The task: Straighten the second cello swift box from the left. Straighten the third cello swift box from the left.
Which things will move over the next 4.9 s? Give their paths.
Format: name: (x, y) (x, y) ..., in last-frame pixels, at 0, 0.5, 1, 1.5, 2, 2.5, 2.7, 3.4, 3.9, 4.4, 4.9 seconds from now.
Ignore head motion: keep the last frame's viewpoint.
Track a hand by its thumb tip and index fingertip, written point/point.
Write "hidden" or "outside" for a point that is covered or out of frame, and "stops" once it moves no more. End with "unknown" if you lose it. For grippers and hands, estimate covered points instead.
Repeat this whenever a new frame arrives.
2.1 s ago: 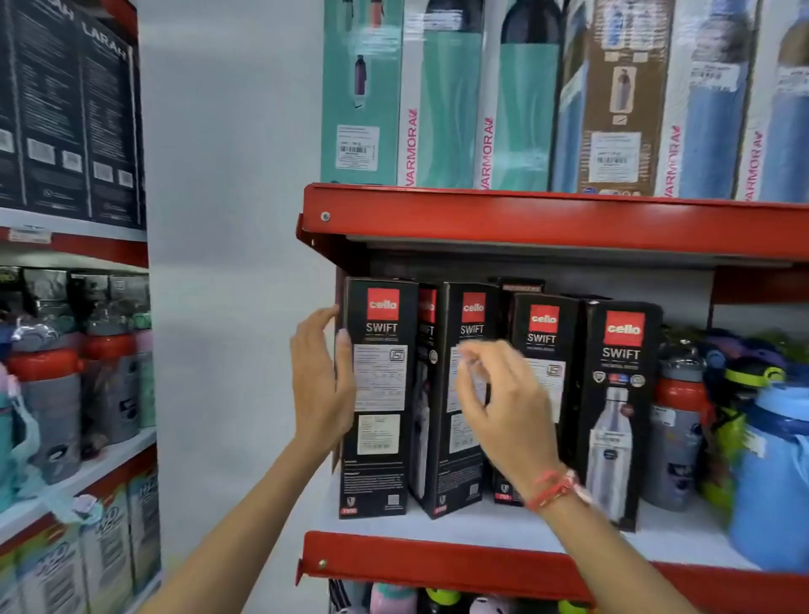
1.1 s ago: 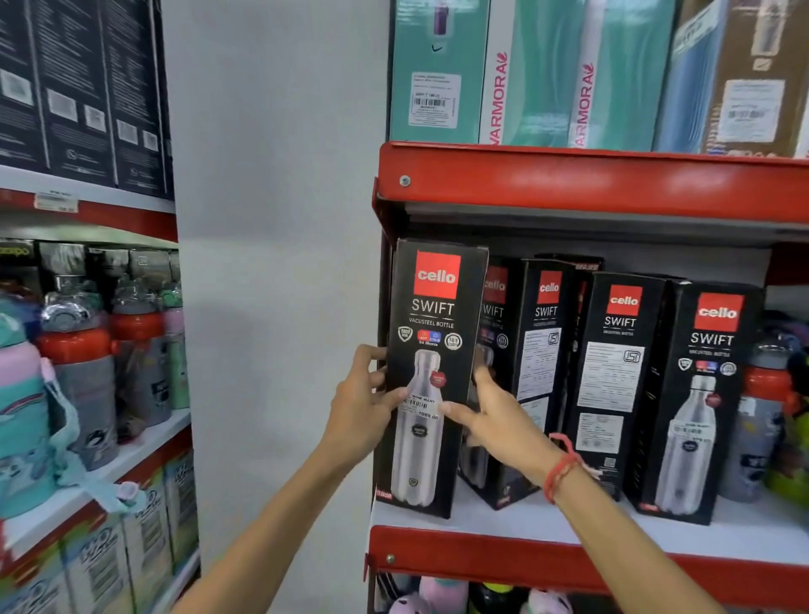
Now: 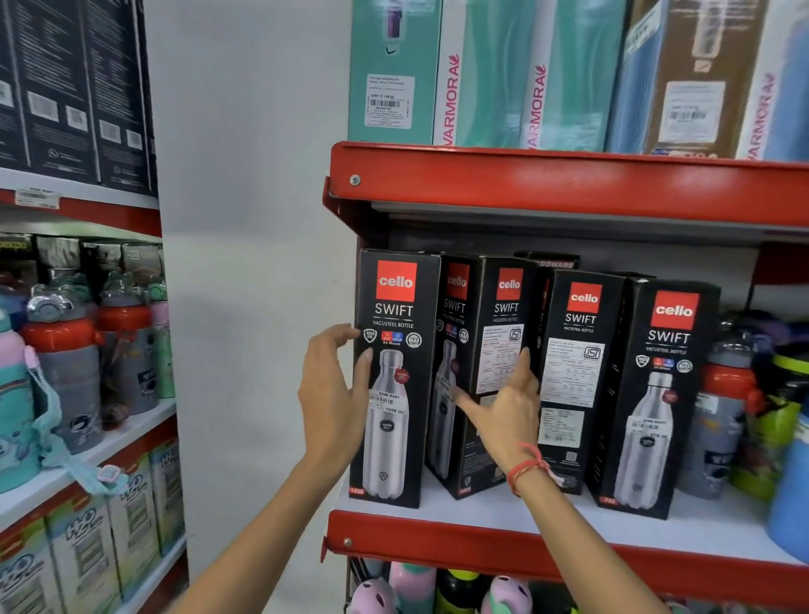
black Cello Swift bottle box: (480, 372) (507, 387) (494, 379) (480, 378) (481, 378) (488, 378) stops
black Cello Swift bottle box: (571, 381) (571, 381) (571, 381) (571, 381) (571, 381) (571, 381) (581, 388) (629, 395) (588, 376) (573, 389) (579, 389)
left hand: (366, 351)/(355, 332) (498, 388)/(459, 342) (506, 400)/(467, 336) (478, 395)/(447, 340) (477, 396)/(444, 342) (487, 390)/(480, 343) (527, 398)/(527, 357) (618, 448)/(591, 366) (598, 415)/(544, 333) (565, 424)/(528, 353) (510, 396)/(511, 380)
right hand: (450, 391)/(526, 351) (497, 412)/(571, 353) (523, 409)/(535, 321) (502, 397)/(524, 318) (530, 363)/(540, 335) (530, 391)/(599, 349) (535, 405)/(610, 357) (663, 442)/(709, 329) (605, 401)/(626, 317) (587, 406)/(612, 330) (589, 355)/(586, 322)

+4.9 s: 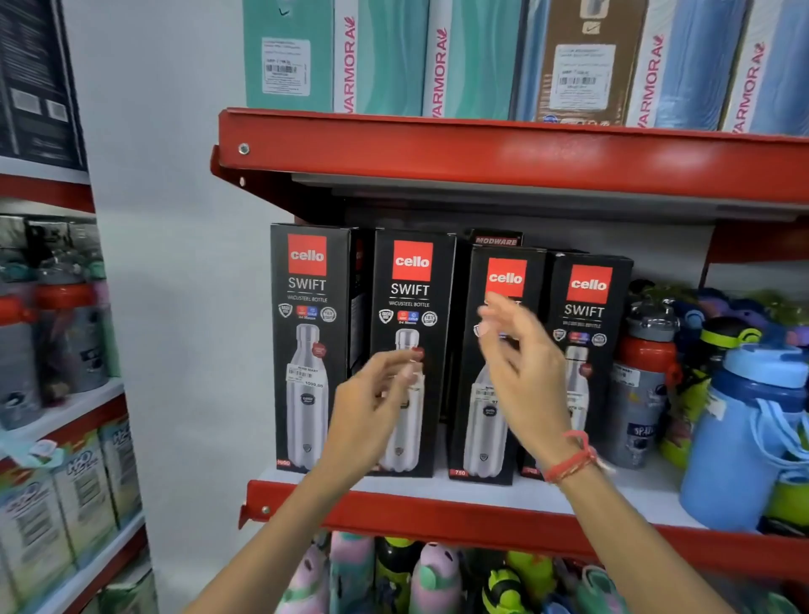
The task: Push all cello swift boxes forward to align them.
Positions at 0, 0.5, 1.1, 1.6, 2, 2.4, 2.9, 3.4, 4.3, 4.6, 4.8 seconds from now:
black Cello Swift bottle box: (493, 363) (493, 363) (493, 363) (493, 363) (493, 363) (493, 363) (493, 363) (493, 363) (499, 380) stops
left hand: (410, 368)/(416, 353) (252, 383)/(270, 350) (207, 418)/(250, 377) (225, 413)/(255, 380) (362, 424)/(363, 389) (354, 410)/(371, 403) (313, 431)/(363, 420) (428, 438)/(458, 425) (452, 449)/(451, 433) (454, 445)/(450, 434) (458, 443)/(451, 433)
right hand: (485, 327)/(486, 294) (316, 403)/(352, 370) unknown

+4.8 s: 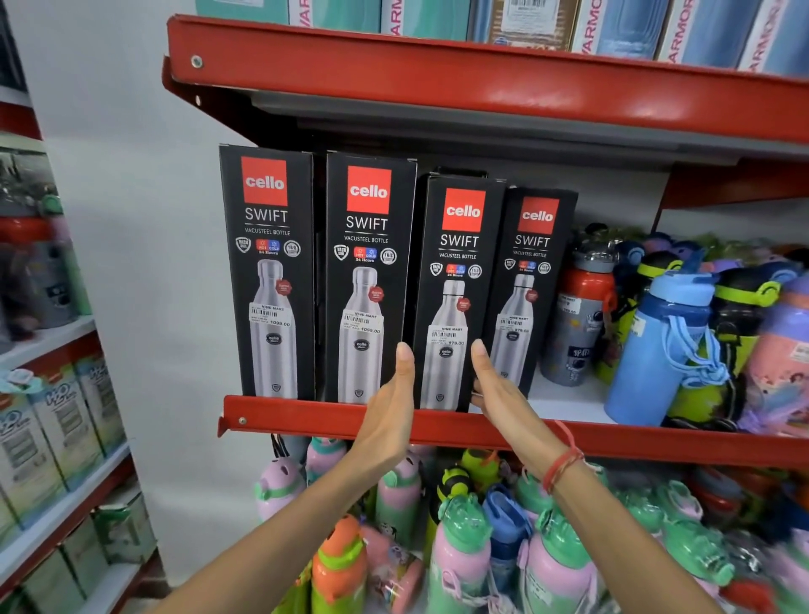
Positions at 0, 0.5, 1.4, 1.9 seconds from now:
black Cello Swift bottle box: (523, 294) (523, 294) (533, 306) (532, 309)
left hand: (407, 345)/(409, 349) (479, 352)/(480, 336) (496, 349)/(490, 357) (488, 334)/(492, 341)
right hand: (475, 342)/(470, 344) (545, 333)/(514, 345) (568, 350)/(548, 357) (564, 329)/(558, 317)

